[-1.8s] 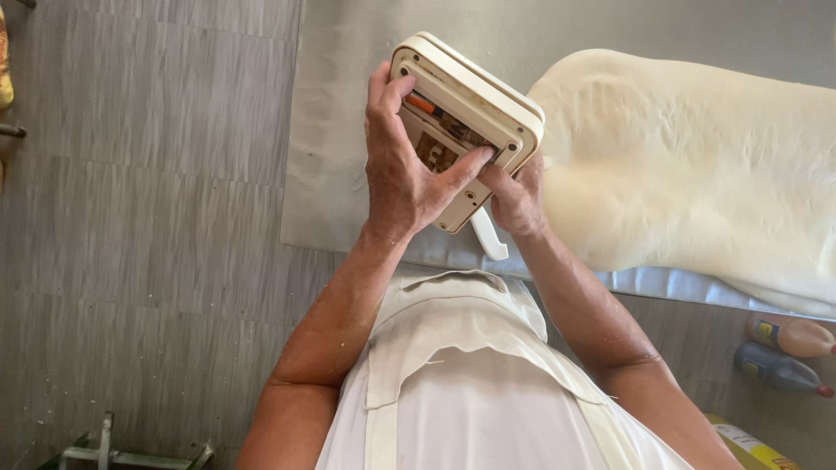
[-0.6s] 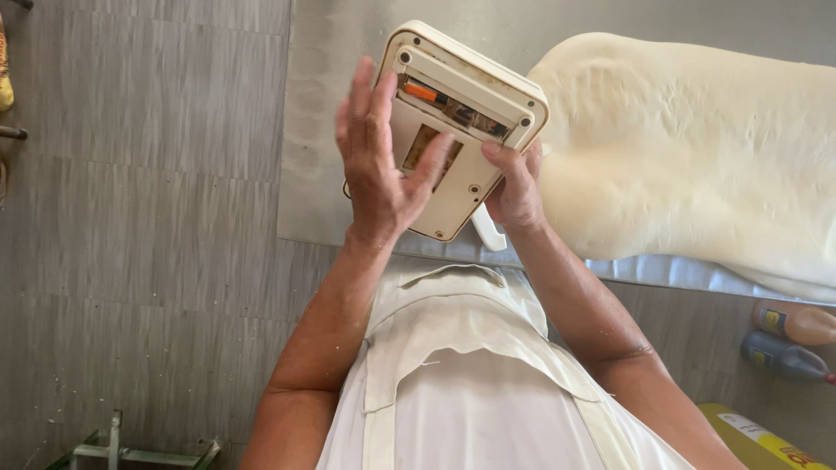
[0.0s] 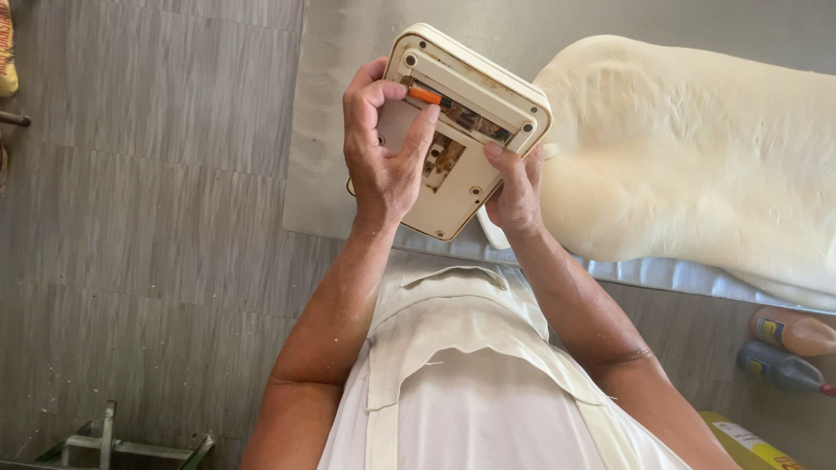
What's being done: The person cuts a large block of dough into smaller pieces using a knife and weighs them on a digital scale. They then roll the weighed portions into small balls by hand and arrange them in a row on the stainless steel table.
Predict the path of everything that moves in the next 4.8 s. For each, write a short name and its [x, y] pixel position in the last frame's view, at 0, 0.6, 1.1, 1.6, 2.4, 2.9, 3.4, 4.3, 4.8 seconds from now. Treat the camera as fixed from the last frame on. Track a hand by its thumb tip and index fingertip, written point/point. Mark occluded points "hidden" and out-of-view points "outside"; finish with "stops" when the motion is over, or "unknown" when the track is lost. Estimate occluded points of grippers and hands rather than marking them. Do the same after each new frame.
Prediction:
white digital kitchen scale: [451, 133] [456, 129] [461, 129] [461, 130] [463, 132] [465, 135] [467, 128] [465, 123] [369, 117]
orange battery: [426, 97] [423, 101] [426, 81] [437, 94] [446, 103] [443, 105] [445, 99] [448, 79] hidden
left hand: [433, 115]/[404, 95] [485, 149]/[410, 63] [457, 132]/[393, 70] [433, 115]/[412, 79] [442, 112]/[429, 102] [435, 107]/[426, 100] [431, 105]/[427, 98] [447, 66]/[396, 18] [355, 152]/[327, 97]
right hand: [495, 150]/[496, 109] [476, 156]/[494, 105] [492, 151]/[498, 107] [508, 137]/[510, 102] [520, 141]/[518, 103] [517, 146]/[522, 105] [518, 143]/[529, 102] [506, 123]/[503, 88] [459, 117]/[448, 77]

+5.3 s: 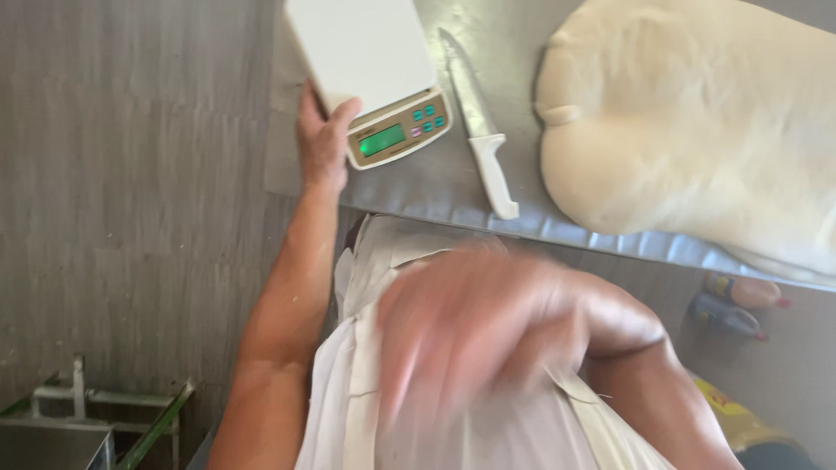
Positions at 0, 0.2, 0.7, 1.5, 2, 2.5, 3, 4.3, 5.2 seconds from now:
white digital kitchen scale: [368, 72] [365, 71] [294, 54] stops
white-handled knife: [481, 131] [481, 131] [398, 107] [524, 10] [536, 79] [546, 135] [457, 206] outside [458, 125]
long strip of dough: hidden hidden hidden hidden hidden [453, 73] [453, 73] outside outside
left hand: [354, 106]/[323, 73] [348, 103]/[319, 70] [398, 141]/[368, 113] [482, 108]/[467, 47] [495, 2]/outside [480, 196]/[483, 143] [479, 239]/[459, 230] [423, 71]/outside [422, 182]/[420, 131]
right hand: [541, 295]/[462, 274] [581, 439]/[492, 440] [555, 266]/[532, 252] [514, 10]/outside unknown

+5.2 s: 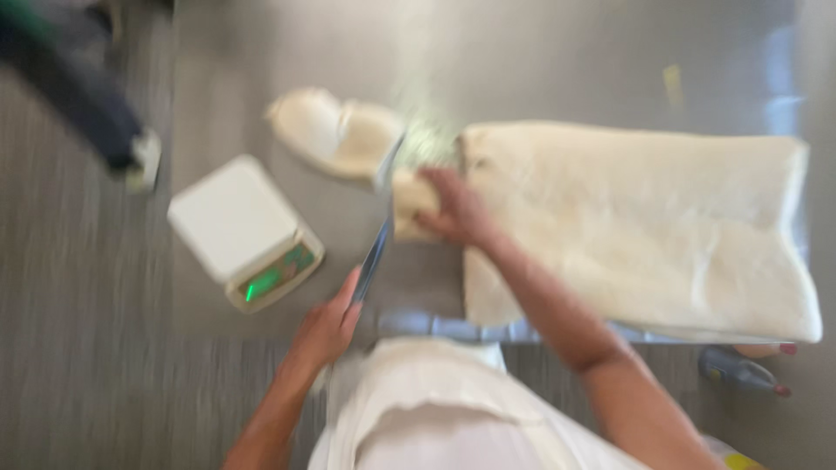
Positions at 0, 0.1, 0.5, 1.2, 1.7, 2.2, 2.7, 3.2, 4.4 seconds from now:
white-handled knife: [374, 258] [380, 268] [366, 277] [385, 254] [405, 129] [393, 212] [384, 250] [414, 243] [391, 242]
long strip of dough: [337, 133] [337, 133] [337, 133] [389, 129] [360, 127] stops
cut dough portion: [415, 205] [364, 194] [233, 202] [239, 192] stops
left hand: [364, 298]/[360, 255] [365, 312]/[361, 270] [354, 322]/[351, 277] [373, 294]/[367, 250] [387, 190]/[388, 144] [378, 258]/[376, 217] [373, 297]/[367, 254] [399, 289]/[398, 245] [378, 282]/[374, 240]
right hand: [416, 212]/[419, 161] [391, 204]/[388, 142] [284, 193]/[267, 148] [445, 113]/[449, 108] [432, 129]/[434, 128] [399, 137]/[400, 128] [424, 238]/[412, 197] [530, 223]/[527, 198] [342, 156]/[339, 140]

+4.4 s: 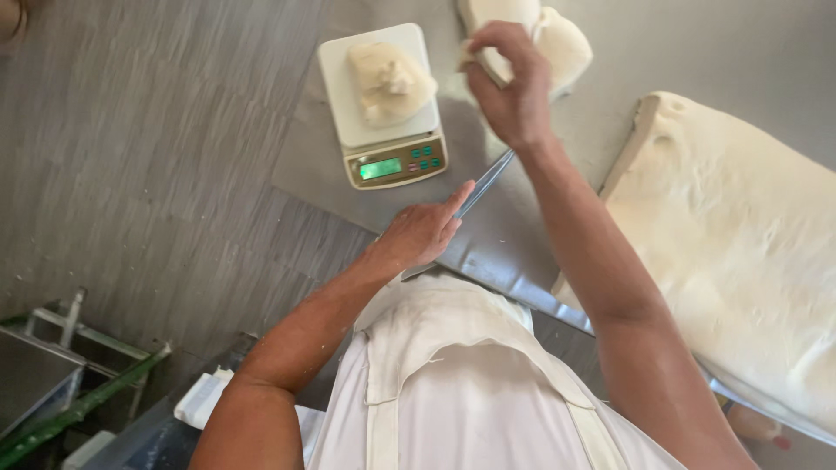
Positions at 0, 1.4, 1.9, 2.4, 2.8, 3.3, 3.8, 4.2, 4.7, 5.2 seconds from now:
white-handled knife: [481, 187] [518, 111] [493, 214] [438, 96] [524, 43] [513, 78] [470, 181] [445, 201] [489, 174] [574, 54]
long strip of dough: [542, 39] [542, 39] [542, 39] [542, 39] [522, 4] outside outside [504, 15] [531, 56] [516, 50]
cut dough portion: [391, 82] [391, 82] [398, 56] outside hidden hidden hidden hidden hidden hidden
cut dough portion: hidden hidden hidden hidden hidden [582, 60] [386, 79] [376, 75] stops
left hand: [453, 224]/[464, 179] [488, 168]/[493, 115] [475, 237]/[493, 196] [429, 154]/[426, 93] [470, 113]/[493, 60] [463, 146]/[483, 97] [449, 227]/[452, 173] [425, 247]/[427, 196] [462, 219]/[469, 167] [519, 112]/[545, 65]
right hand: [467, 73]/[473, 54] [563, 67]/[576, 51] [400, 90]/[394, 43] unknown

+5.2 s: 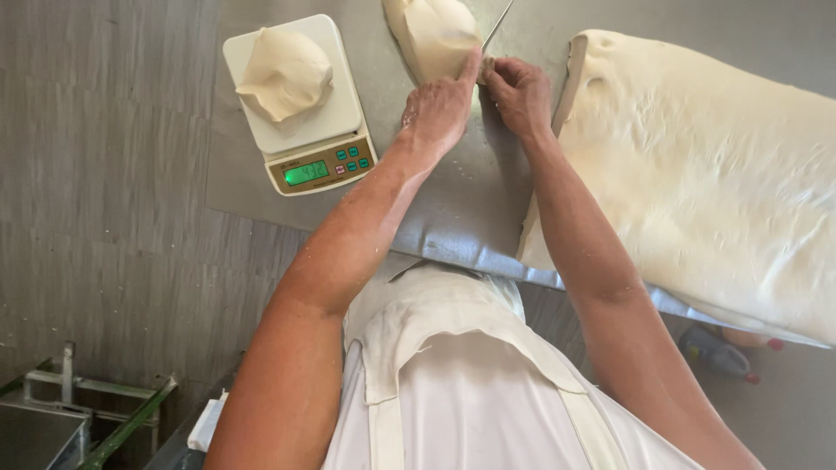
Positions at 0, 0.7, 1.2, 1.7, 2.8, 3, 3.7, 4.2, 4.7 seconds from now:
white-handled knife: [491, 33] [408, 189] [445, 162] [473, 58] [415, 170] [439, 170] [462, 45] [444, 197] [451, 201]
long strip of dough: [434, 37] [433, 42] [456, 40] [432, 45] [441, 41] [450, 36] [422, 45] [416, 67] [379, 71]
left hand: [449, 100]/[464, 48] [395, 230]/[392, 183] [421, 213]/[420, 162] [436, 117]/[456, 64] [401, 222]/[394, 172] [422, 219]/[417, 168] [448, 109]/[441, 55] [423, 241]/[427, 195] [426, 248]/[430, 200]
right hand: [487, 69]/[485, 68] [344, 72]/[336, 25] [487, 74]/[491, 64] [481, 80]/[487, 75] [480, 18]/outside [491, 50]/[490, 37] [477, 66]/[477, 60] [444, 53]/[441, 41] [399, 29]/outside

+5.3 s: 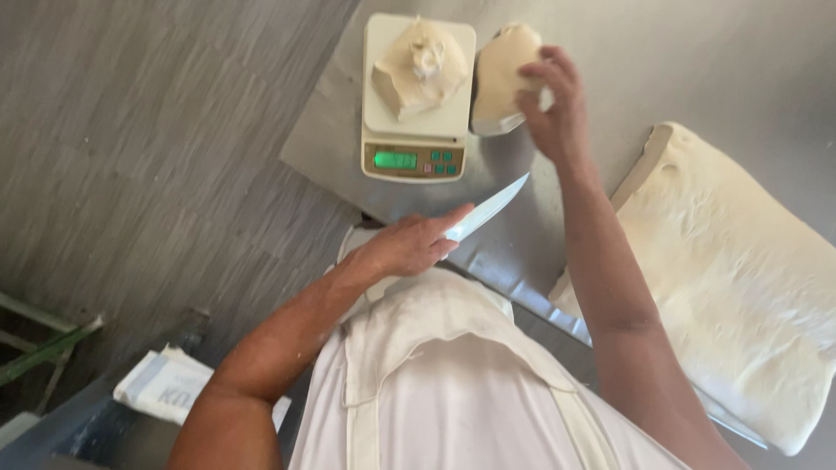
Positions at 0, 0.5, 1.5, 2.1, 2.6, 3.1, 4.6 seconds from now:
white-handled knife: [483, 213] [499, 221] [485, 222] [477, 189] [534, 138] [608, 91] [509, 179]
long strip of dough: [504, 78] [520, 85] [550, 118] [559, 94] [578, 138] [574, 97] [566, 109]
cut dough portion: [419, 70] [419, 70] [490, 30] outside hidden hidden hidden
cut dough portion: hidden hidden hidden hidden hidden [560, 147] [462, 63]
left hand: [453, 244]/[468, 201] [471, 251]/[487, 208] [457, 251]/[472, 210] [446, 226]/[457, 183] [490, 186]/[515, 134] [543, 130]/[578, 95] [479, 217]/[491, 169]
right hand: [525, 91]/[527, 71] [541, 119]/[545, 104] [517, 21]/outside [538, 99]/[573, 65] [581, 137]/[614, 105] [563, 148]/[588, 123] [577, 118]/[578, 115]

